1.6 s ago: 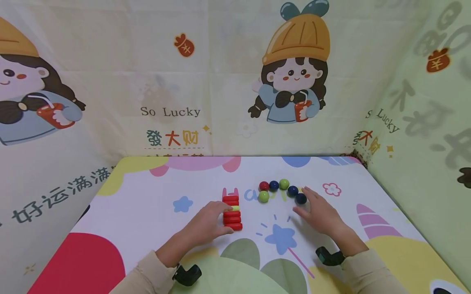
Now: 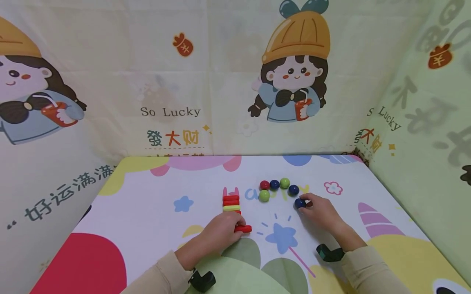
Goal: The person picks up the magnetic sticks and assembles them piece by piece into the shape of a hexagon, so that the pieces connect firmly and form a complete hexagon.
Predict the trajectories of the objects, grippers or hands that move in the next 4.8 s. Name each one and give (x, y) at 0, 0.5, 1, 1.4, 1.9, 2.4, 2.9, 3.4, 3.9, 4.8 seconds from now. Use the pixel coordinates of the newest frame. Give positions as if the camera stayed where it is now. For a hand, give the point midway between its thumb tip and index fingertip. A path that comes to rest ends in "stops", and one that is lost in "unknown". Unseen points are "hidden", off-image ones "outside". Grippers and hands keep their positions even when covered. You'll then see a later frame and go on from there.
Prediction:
dark blue magnetic ball: (300, 203) (299, 205) (295, 208) (293, 210) (293, 211) (296, 213) stops
red magnetic stick: (243, 229) (263, 213) (274, 212) (278, 212) (281, 212) (284, 212) stops
green magnetic ball: (264, 195) (264, 195) (264, 195) (264, 195) (264, 195) (264, 195) (265, 196) (263, 197) (264, 203) (273, 206)
left hand: (244, 234) (264, 218) (275, 216) (278, 216) (281, 215) (283, 214) (271, 200) (266, 199) (268, 205) (277, 209)
right hand: (302, 206) (300, 207) (297, 211) (295, 214) (293, 215) stops

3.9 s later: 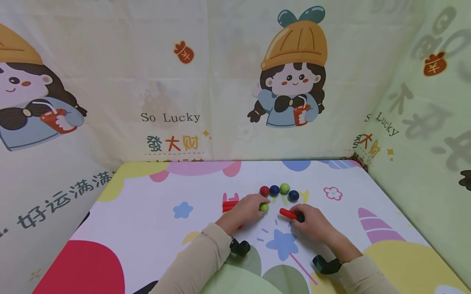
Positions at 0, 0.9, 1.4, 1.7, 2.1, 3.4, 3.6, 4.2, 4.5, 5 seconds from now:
dark blue magnetic ball: (300, 216) (299, 218) (299, 217) (299, 218) (300, 217) (306, 232) stops
green magnetic ball: (264, 207) (273, 211) (275, 212) (275, 214) (277, 214) (283, 209) stops
left hand: (267, 210) (276, 214) (278, 216) (279, 217) (280, 217) (236, 219) (232, 226) (231, 231) stops

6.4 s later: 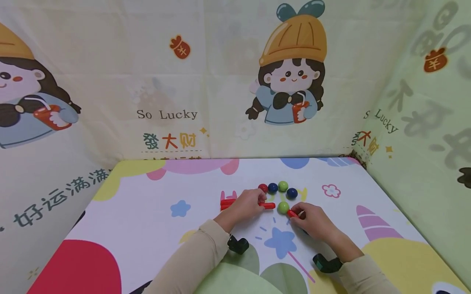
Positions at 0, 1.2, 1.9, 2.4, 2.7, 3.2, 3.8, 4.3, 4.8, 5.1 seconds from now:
dark blue magnetic ball: (305, 231) (307, 233) (306, 237) (305, 241) stops
red magnetic stick: (294, 216) (296, 222) (298, 226) (299, 227) stops
green magnetic ball: (283, 207) (286, 208) (288, 210) (291, 212) stops
red magnetic stick: (267, 206) (273, 207) (275, 207) (278, 207) stops
red magnetic ball: (263, 189) (263, 189) (263, 189) (263, 189) (263, 189) (263, 189) (262, 190) (260, 198) (262, 200) (264, 202)
left hand: (266, 207) (271, 207) (273, 208) (264, 205) (253, 201) (251, 196) (263, 193) (264, 200) (265, 204) (269, 205)

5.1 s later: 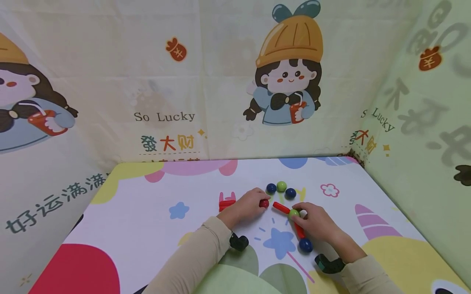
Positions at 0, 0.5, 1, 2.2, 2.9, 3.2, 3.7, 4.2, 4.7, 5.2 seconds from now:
dark blue magnetic ball: (305, 245) (305, 245) (305, 246) (302, 249) (300, 252) stops
green magnetic ball: (294, 215) (293, 215) (295, 214) (298, 215) (303, 217) stops
red magnetic stick: (281, 207) (281, 208) (282, 210) (284, 211) (289, 213) stops
red magnetic ball: (263, 203) (267, 201) (269, 203) (271, 206) (276, 206) stops
red magnetic stick: (227, 203) (227, 203) (227, 203) (227, 203) (227, 203) (227, 203) (227, 203) (230, 200) (249, 199) (262, 202)
left hand: (268, 206) (270, 205) (271, 207) (260, 199) (255, 196) (244, 197) (227, 201) (229, 203) (248, 202) (261, 205)

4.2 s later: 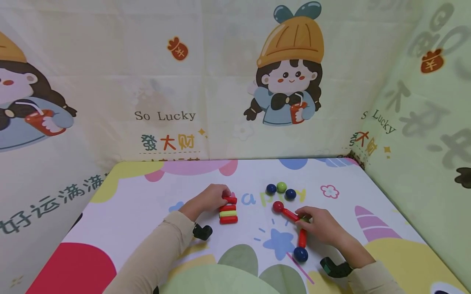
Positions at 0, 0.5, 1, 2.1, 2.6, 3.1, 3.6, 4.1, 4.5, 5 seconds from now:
red magnetic stick: (230, 199) (249, 199) (262, 202) (267, 202) (270, 202) stops
dark blue magnetic ball: (271, 189) (271, 189) (271, 189) (271, 189) (271, 189) (271, 188) (268, 189) (266, 190) (261, 195) (260, 196)
left hand: (229, 203) (248, 202) (261, 205) (264, 203) (266, 201) (273, 189) (271, 190) (268, 192) (264, 198) (265, 203)

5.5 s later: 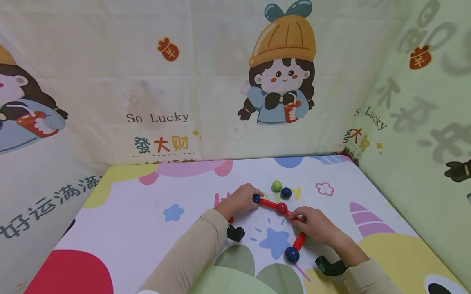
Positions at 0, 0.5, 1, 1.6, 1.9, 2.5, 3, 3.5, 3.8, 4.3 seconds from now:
dark blue magnetic ball: (292, 255) (290, 254) (287, 255) (278, 260) (270, 258) (268, 261) stops
red magnetic stick: (300, 241) (299, 241) (297, 243) (292, 249) (285, 251) (284, 256) stops
green magnetic ball: hidden hidden (305, 233) (303, 241) (299, 245) (298, 252) stops
red magnetic stick: (291, 216) (292, 216) (293, 219) (294, 228) (292, 230) (292, 235) stops
red magnetic ball: (282, 208) (283, 208) (284, 209) (285, 214) (285, 215) (287, 219) stops
red magnetic stick: (269, 203) (270, 203) (272, 204) (273, 206) (274, 208) (275, 210) stops
dark blue magnetic ball: (256, 198) (257, 198) (258, 197) (260, 198) (262, 198) (264, 201) stops
left hand: (261, 204) (261, 202) (262, 200) (264, 200) (264, 198) (267, 203) (266, 205) (237, 209) (224, 216) (223, 227)
right hand: (292, 225) (292, 225) (293, 221) (285, 218) (284, 218) (285, 221) stops

